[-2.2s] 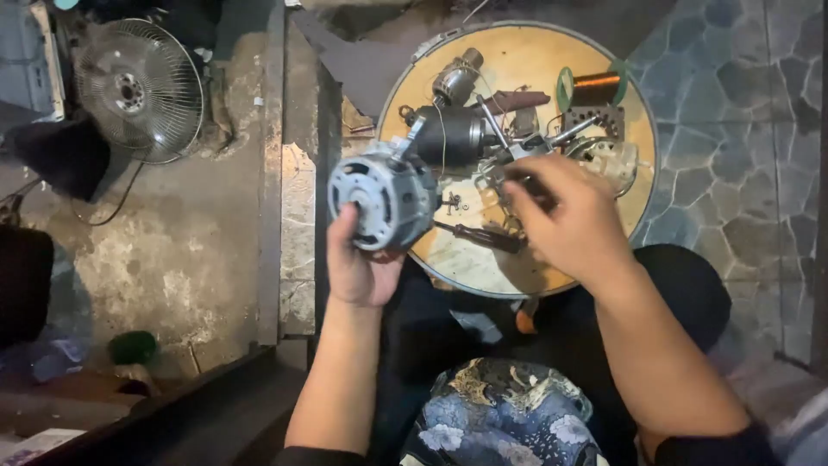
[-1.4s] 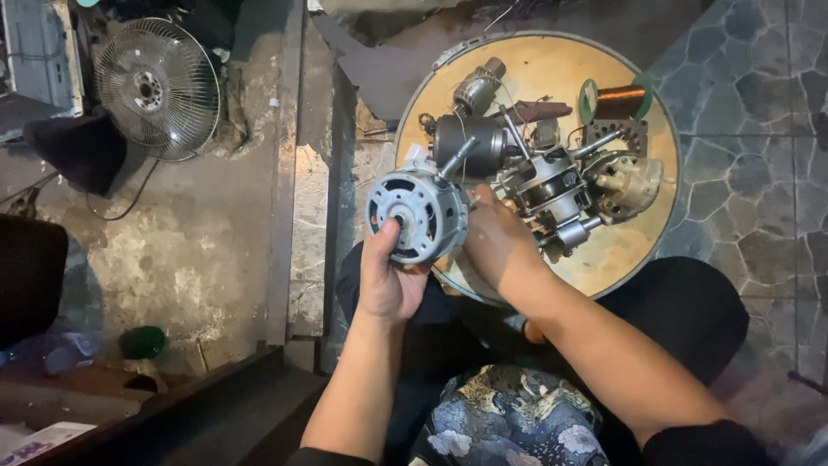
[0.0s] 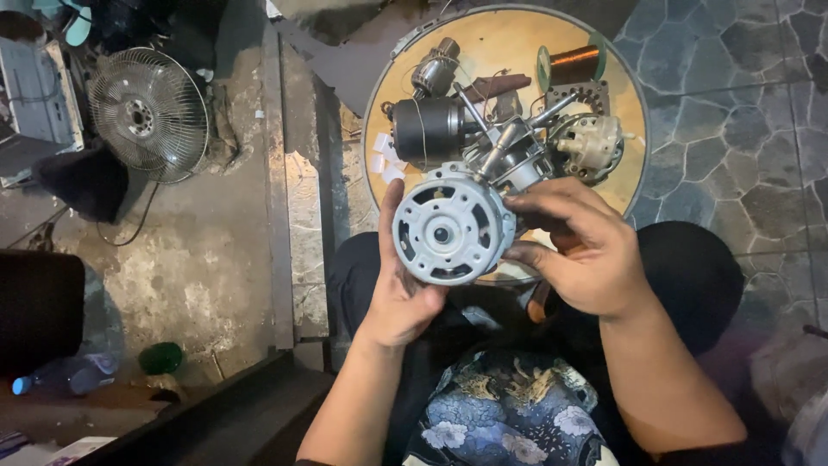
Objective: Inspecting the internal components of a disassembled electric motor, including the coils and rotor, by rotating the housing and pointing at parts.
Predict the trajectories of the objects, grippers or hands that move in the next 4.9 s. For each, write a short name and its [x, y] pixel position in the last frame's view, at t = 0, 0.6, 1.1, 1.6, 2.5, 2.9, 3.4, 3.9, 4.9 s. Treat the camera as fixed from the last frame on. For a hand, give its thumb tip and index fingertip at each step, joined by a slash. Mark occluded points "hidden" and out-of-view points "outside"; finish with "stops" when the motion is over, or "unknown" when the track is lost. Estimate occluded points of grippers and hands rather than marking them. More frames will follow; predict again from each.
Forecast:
left hand: [439, 294]/[393, 185] [444, 287]/[398, 192] [440, 292]/[399, 195] [440, 296]/[396, 196] [438, 302]/[407, 191] [436, 286]/[409, 188] [438, 292]/[411, 192] [462, 297]/[405, 198] [455, 283]/[413, 197]
right hand: [502, 246]/[513, 200] [504, 245]/[512, 198] [503, 245]/[516, 198] [506, 258]/[521, 214] [511, 258]/[526, 218] [516, 252]/[531, 214] [520, 249]/[530, 217] [521, 241]/[528, 213] [521, 233]/[527, 208]

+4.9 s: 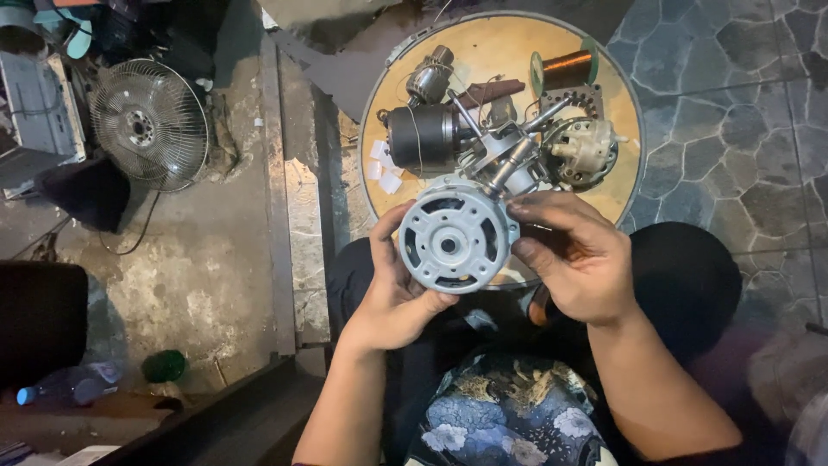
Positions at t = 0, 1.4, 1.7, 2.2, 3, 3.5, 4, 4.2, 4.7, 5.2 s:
grey metal electric fan motor: [457, 237] [461, 227] [482, 207] [484, 209] [486, 225] [484, 228] [484, 229] [482, 228] [478, 228] [474, 230]
left hand: [450, 289]/[407, 204] [459, 281]/[410, 196] [482, 264]/[424, 178] [457, 271]/[436, 184] [463, 281]/[436, 185] [466, 285]/[434, 187] [459, 286]/[434, 189] [456, 283]/[433, 187] [451, 282]/[431, 185] [447, 285]/[432, 186]
right hand: [514, 239]/[519, 213] [520, 251]/[521, 206] [493, 270]/[533, 179] [487, 259]/[535, 179] [495, 278]/[532, 192] [494, 282]/[533, 196] [493, 286]/[529, 198] [491, 286]/[530, 196] [482, 283]/[528, 197] [483, 285]/[527, 199]

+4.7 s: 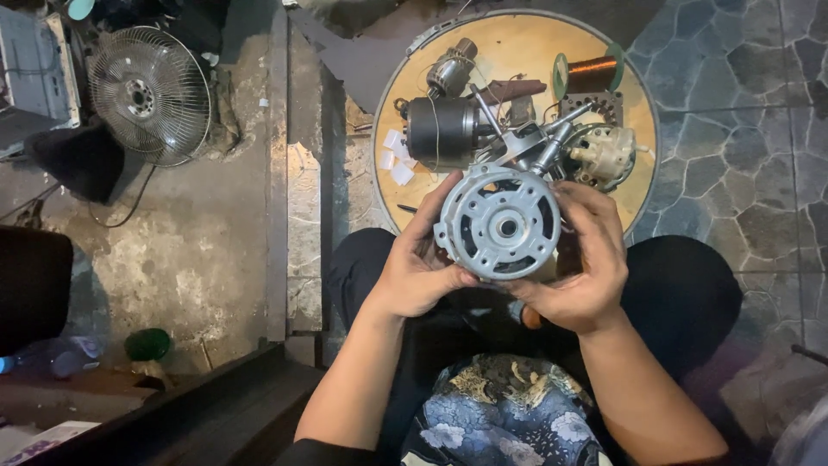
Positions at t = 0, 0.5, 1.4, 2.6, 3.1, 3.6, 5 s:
grey metal electric fan motor: [501, 224] [497, 225] [486, 225] [447, 229] [451, 228] [453, 229] [465, 229]
left hand: [470, 277]/[454, 177] [466, 279]/[455, 179] [496, 256]/[454, 169] [415, 246]/[434, 164] [422, 249]/[440, 168] [429, 249]/[439, 173] [489, 279]/[451, 196]
right hand: [500, 279]/[555, 196] [501, 282]/[553, 199] [483, 270]/[542, 200] [531, 225]/[535, 220] [520, 218]/[516, 215] [515, 231]/[526, 218] [505, 252]/[524, 226]

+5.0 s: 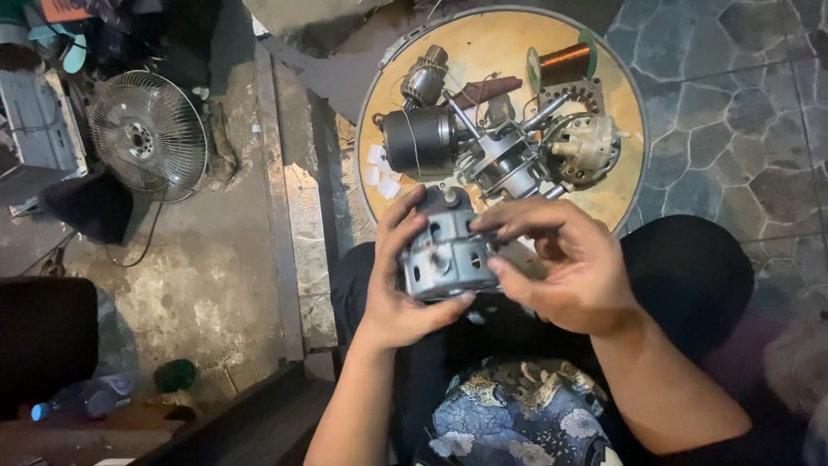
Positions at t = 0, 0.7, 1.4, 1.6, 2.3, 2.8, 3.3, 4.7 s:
grey metal electric fan motor: [444, 249] [440, 254] [374, 211] [374, 205] [401, 174] [424, 182] [413, 185] [438, 178]
left hand: [477, 294]/[426, 217] [468, 289]/[448, 241] [408, 230]/[349, 192] [406, 226]/[350, 191] [446, 199]/[385, 158] [462, 208]/[413, 164] [431, 192]/[424, 171] [438, 187]/[458, 167]
right hand: [485, 269]/[501, 240] [473, 282]/[474, 240] [468, 257]/[457, 236] [445, 223]/[454, 214] [473, 223]/[470, 209] [465, 204]/[484, 200] [464, 197]/[470, 188] [488, 199]/[490, 186]

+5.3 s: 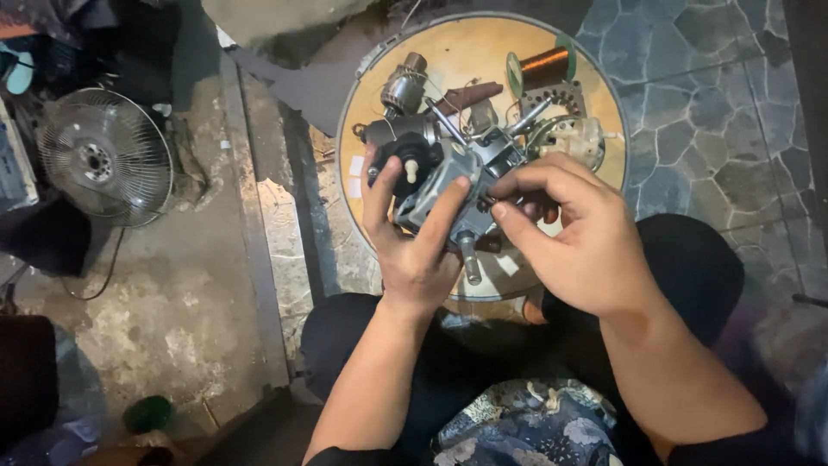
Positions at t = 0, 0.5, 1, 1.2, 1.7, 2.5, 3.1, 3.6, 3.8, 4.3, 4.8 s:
left hand: [462, 199]/[463, 180] [457, 203]/[461, 183] [463, 207]/[458, 182] [452, 206]/[451, 181] [458, 213]/[455, 186] [474, 233]/[445, 183] [480, 233]/[444, 182] [476, 239]/[445, 183] [482, 232]/[444, 184] [476, 237]/[445, 185] [466, 247]/[444, 183]
right hand: [499, 206]/[495, 192] [497, 211]/[498, 194] [499, 212]/[495, 186] [487, 217]/[492, 185] [496, 211]/[503, 193] [475, 241]/[487, 199] [484, 241]/[502, 191] [475, 249]/[488, 204] [482, 245]/[499, 196] [475, 252]/[486, 200] [470, 250]/[477, 202]

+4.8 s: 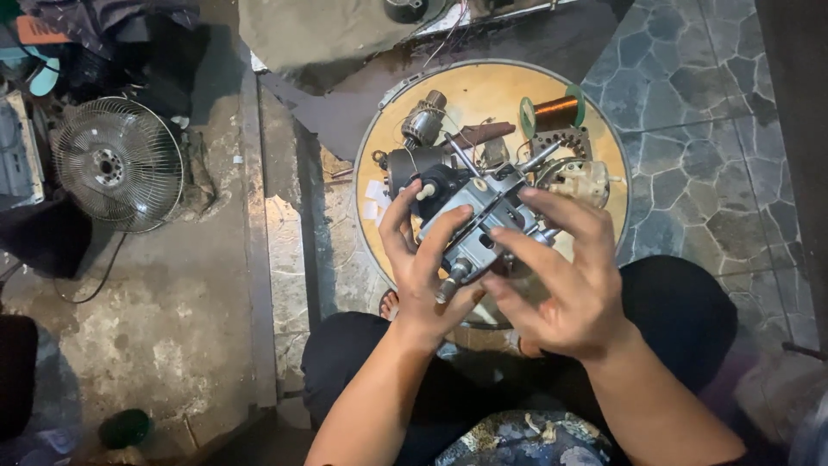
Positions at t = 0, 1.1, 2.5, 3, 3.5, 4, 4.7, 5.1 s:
left hand: [485, 273]/[466, 212] [499, 260]/[466, 213] [494, 263]/[468, 215] [494, 246]/[480, 216] [452, 232]/[480, 219] [478, 241]/[481, 220] [472, 240]/[480, 222] [489, 249]/[470, 220]
right hand: [488, 276]/[498, 231] [507, 264]/[517, 216] [495, 266]/[503, 223] [511, 241]/[515, 227] [510, 242]/[520, 230] [508, 244]/[514, 229] [506, 248]/[516, 232] [503, 247]/[506, 228]

